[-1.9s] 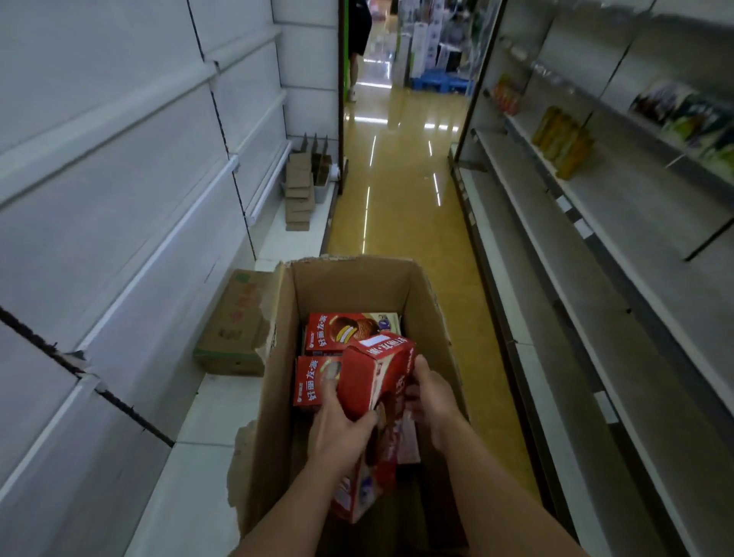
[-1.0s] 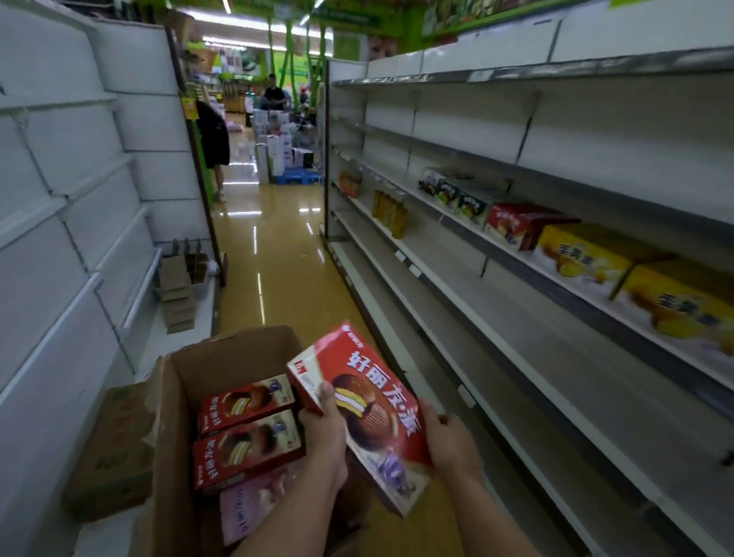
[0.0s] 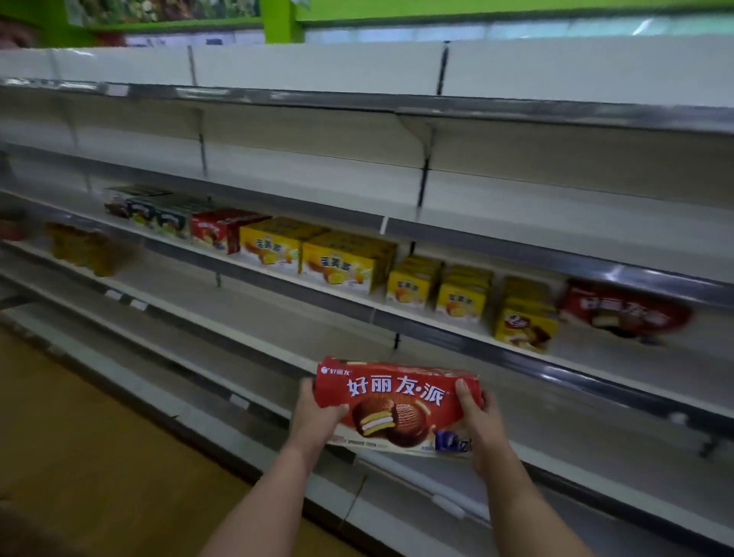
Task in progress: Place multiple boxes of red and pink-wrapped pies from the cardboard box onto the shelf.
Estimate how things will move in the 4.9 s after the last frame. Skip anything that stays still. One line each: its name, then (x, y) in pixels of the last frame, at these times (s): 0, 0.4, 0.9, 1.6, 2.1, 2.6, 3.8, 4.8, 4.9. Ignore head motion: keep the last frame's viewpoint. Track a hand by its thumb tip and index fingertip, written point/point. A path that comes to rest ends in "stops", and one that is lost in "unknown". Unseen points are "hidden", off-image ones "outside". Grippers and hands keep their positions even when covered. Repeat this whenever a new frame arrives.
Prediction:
red chocolate pie box: (397, 408) (524, 446) (715, 470) (727, 385) (671, 352) (652, 337) (652, 321) (691, 337) (691, 337)
left hand: (351, 408)/(332, 384) (476, 419)/(449, 394) (627, 438)/(590, 400) (648, 372)/(628, 345) (615, 351)/(590, 326) (611, 339)/(574, 312) (607, 317)/(580, 311) (481, 431)/(460, 448) (445, 461)/(426, 475)
right hand: (453, 382)/(467, 385) (599, 442)/(612, 457) outside outside (720, 364)/(724, 360) (689, 347)/(695, 346) (679, 342)/(677, 343) (575, 435)/(561, 422) (546, 452)/(531, 437)

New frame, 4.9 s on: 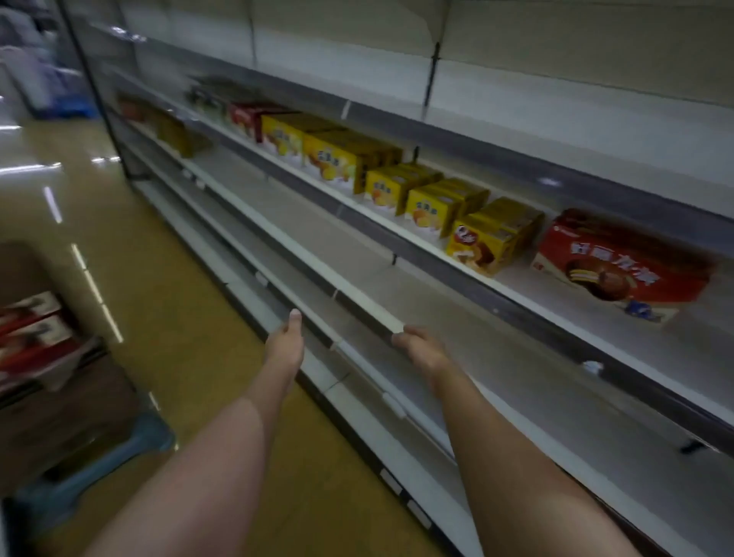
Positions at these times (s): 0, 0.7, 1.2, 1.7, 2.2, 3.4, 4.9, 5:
red chocolate pie box: (32, 348) (32, 348) (32, 348) (32, 348) (32, 348) (20, 359) (3, 292) (10, 283)
left hand: (295, 310)/(293, 325) outside outside outside outside outside outside outside
right hand: (393, 335)/(402, 328) (89, 336)/(119, 324) outside/(30, 329) (3, 303)/(23, 300) (14, 318)/(35, 312) (49, 328)/(67, 328) (1, 229)/(28, 253) outside/(23, 255)

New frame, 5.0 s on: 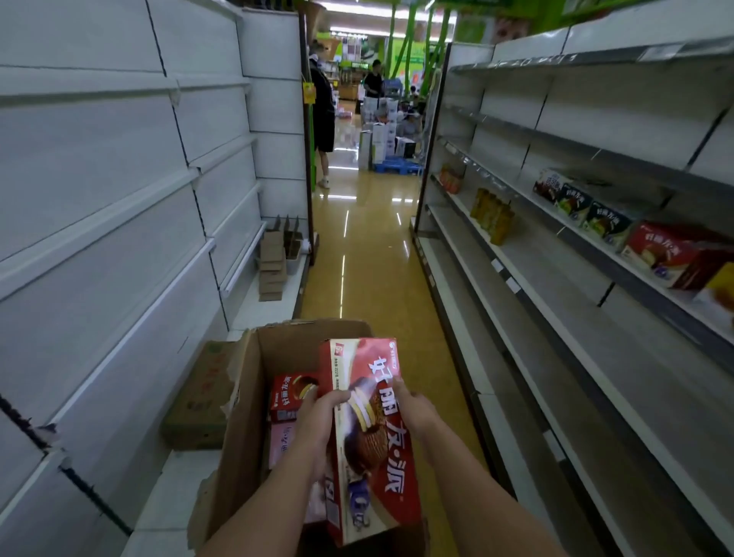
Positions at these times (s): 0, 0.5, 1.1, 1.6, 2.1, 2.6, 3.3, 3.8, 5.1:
red chocolate pie box: (367, 434) (420, 469) outside outside hidden hidden hidden hidden hidden
left hand: (356, 392)/(346, 387) (395, 375)/(361, 349) (518, 464)/(491, 449) outside unknown
right hand: (390, 372)/(390, 404) (426, 408)/(442, 414) outside unknown

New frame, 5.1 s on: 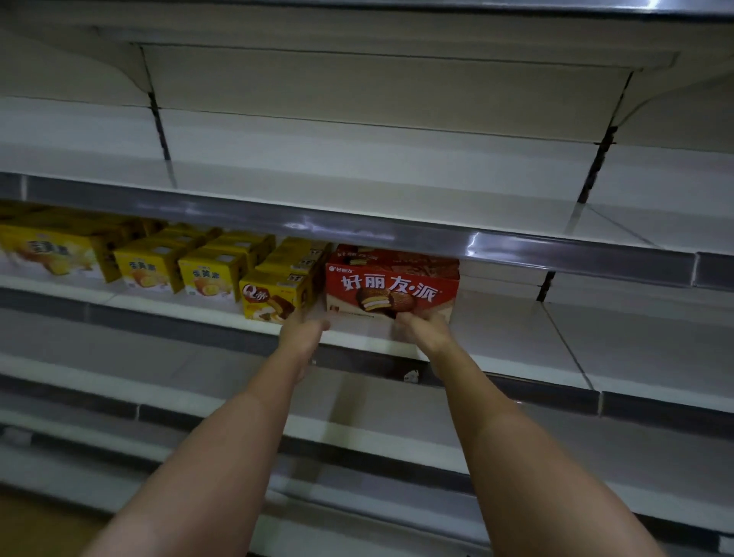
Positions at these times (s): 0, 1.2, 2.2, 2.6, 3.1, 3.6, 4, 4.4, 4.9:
left hand: (326, 321)/(309, 308) outside unknown
right hand: (396, 316)/(400, 310) outside outside outside outside outside outside outside outside

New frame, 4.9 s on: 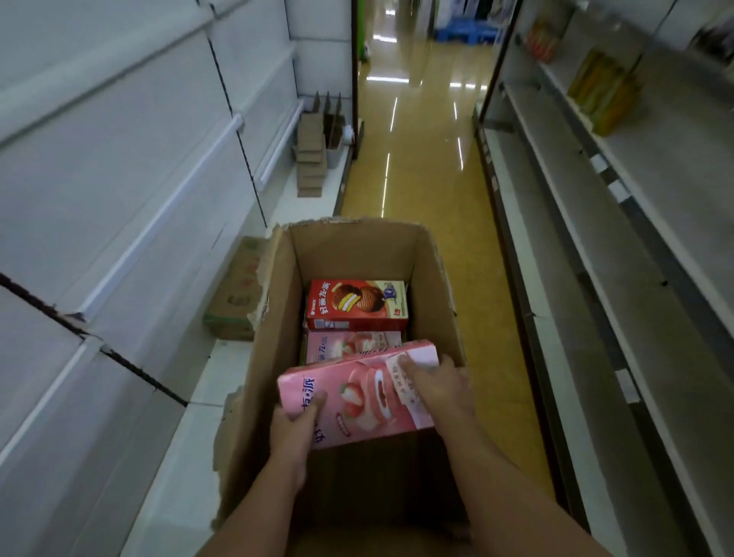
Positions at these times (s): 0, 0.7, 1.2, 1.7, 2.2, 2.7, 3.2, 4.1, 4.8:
pink strawberry pie box: (360, 394) (405, 395) (477, 416) (611, 489) outside hidden hidden hidden hidden
left hand: (330, 394)/(314, 396) (442, 468)/(388, 367) (467, 395)/(442, 377) (696, 388)/(535, 307) outside unknown
right hand: (395, 351)/(433, 362) (459, 363)/(448, 389) (527, 370)/(480, 408) (688, 495)/(669, 431) unknown

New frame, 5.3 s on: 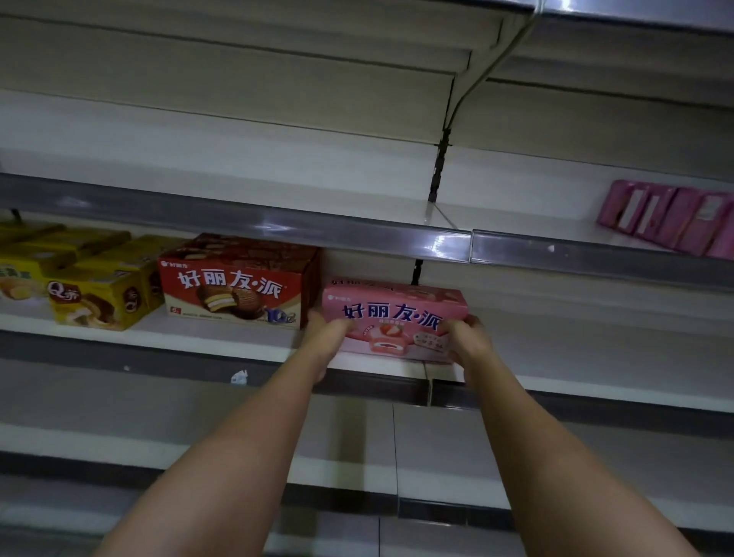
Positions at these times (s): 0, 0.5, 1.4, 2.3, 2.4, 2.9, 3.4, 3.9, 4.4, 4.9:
pink strawberry pie box: (393, 322) (390, 296) (385, 293) (368, 284) (368, 284) (368, 284) hidden hidden hidden hidden
left hand: (359, 329)/(329, 314) (361, 306)/(339, 279) (358, 297)/(347, 278) (222, 350)/(223, 360) (166, 392)/(172, 401) outside unknown
right hand: (440, 329)/(442, 319) (425, 305)/(426, 293) (404, 287)/(414, 291) (322, 335)/(332, 336) (279, 354)/(293, 356) outside unknown

